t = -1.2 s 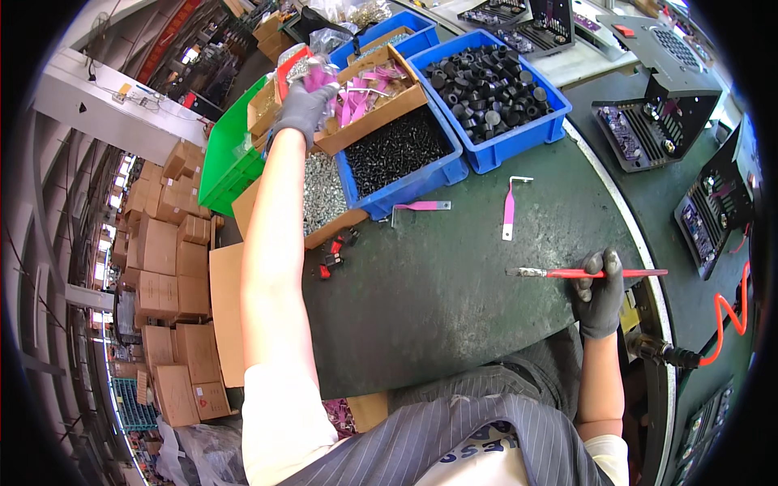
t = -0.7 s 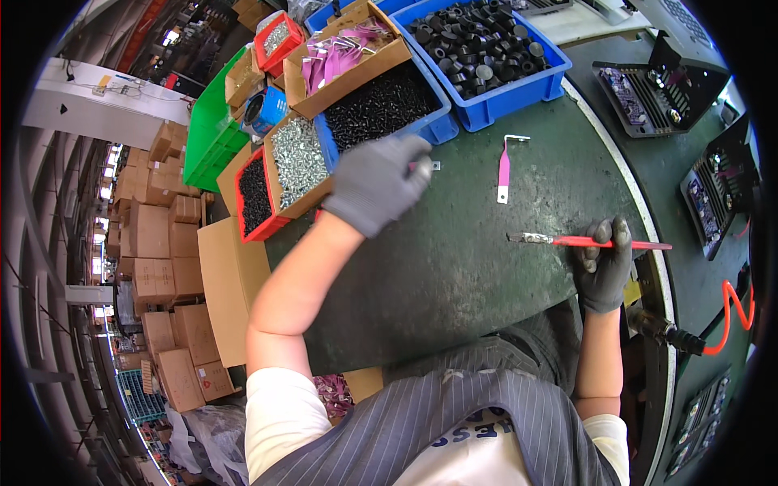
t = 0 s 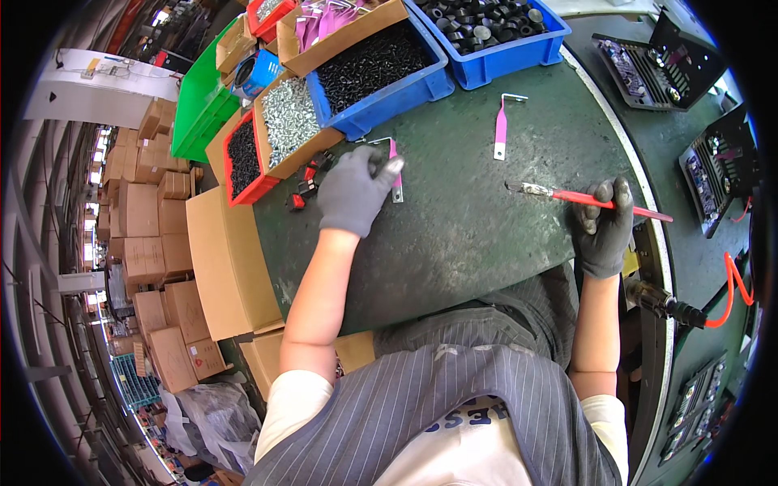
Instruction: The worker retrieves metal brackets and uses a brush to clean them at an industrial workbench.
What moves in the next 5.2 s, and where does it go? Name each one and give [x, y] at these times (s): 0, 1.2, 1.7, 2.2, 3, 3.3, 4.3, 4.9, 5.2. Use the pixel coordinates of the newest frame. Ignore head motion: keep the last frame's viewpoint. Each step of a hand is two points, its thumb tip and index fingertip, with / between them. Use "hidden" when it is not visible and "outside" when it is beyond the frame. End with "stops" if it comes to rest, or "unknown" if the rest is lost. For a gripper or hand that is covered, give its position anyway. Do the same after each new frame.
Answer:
red-handled brush: [588, 200] [589, 273] [592, 281] [591, 279] [605, 207] [595, 197] [558, 287] [538, 298] [551, 281]
pink metal bracket: [395, 164] [425, 272] [429, 283] [419, 291] [434, 164] [484, 97] [412, 234] [413, 242] [410, 243]
pink metal bracket: [501, 126] [501, 126] [501, 126] [501, 126] [501, 126] [501, 126] [418, 263] [418, 269] [414, 272]
left hand: [402, 166]/[381, 164] [417, 288]/[422, 275] [418, 300]/[424, 285] [399, 299]/[415, 293] [460, 188]/[455, 170] [504, 112]/[482, 103] [415, 257]/[422, 248] [416, 266]/[421, 250] [410, 267]/[420, 255]
right hand: [627, 182]/[607, 195] [648, 264]/[608, 289] [666, 266]/[621, 295] [673, 272]/[618, 294] [652, 195]/[624, 207] [632, 194]/[603, 191] [627, 254]/[587, 299] [618, 281]/[570, 313] [638, 255]/[585, 300]

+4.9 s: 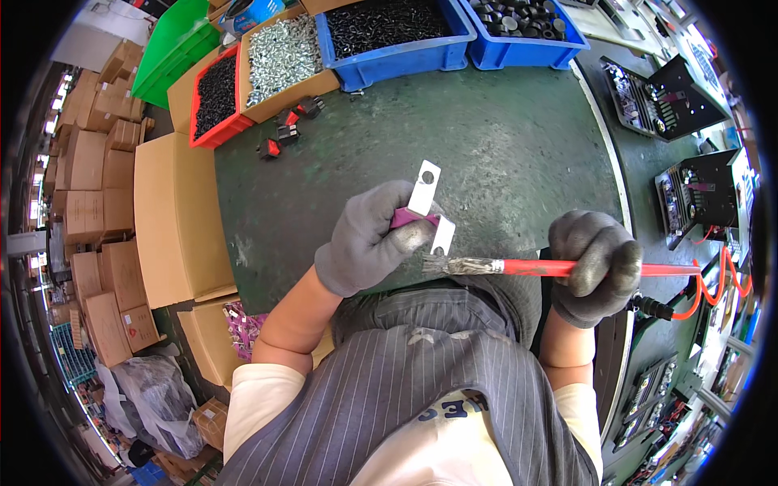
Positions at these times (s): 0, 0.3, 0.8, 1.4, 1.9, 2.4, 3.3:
red-handled brush: [564, 269] [573, 254] [565, 269] [574, 199] [567, 191] [567, 191] [579, 147]
pink metal bracket: [417, 203] [416, 203] [408, 202] [375, 130] hidden hidden hidden
pink metal bracket: [438, 228] [438, 230] [433, 229] [400, 134] hidden hidden hidden
left hand: [425, 227]/[432, 212] [424, 227]/[431, 216] [420, 226]/[425, 214] [389, 150]/[392, 137] outside [182, 202]/[168, 192] [283, 319]/[264, 325]
right hand: [644, 255]/[586, 286] [654, 238]/[598, 275] [643, 257]/[583, 283] [608, 192]/[580, 207] [584, 177]/[560, 186] [593, 176]/[577, 183] [613, 164]/[591, 150]

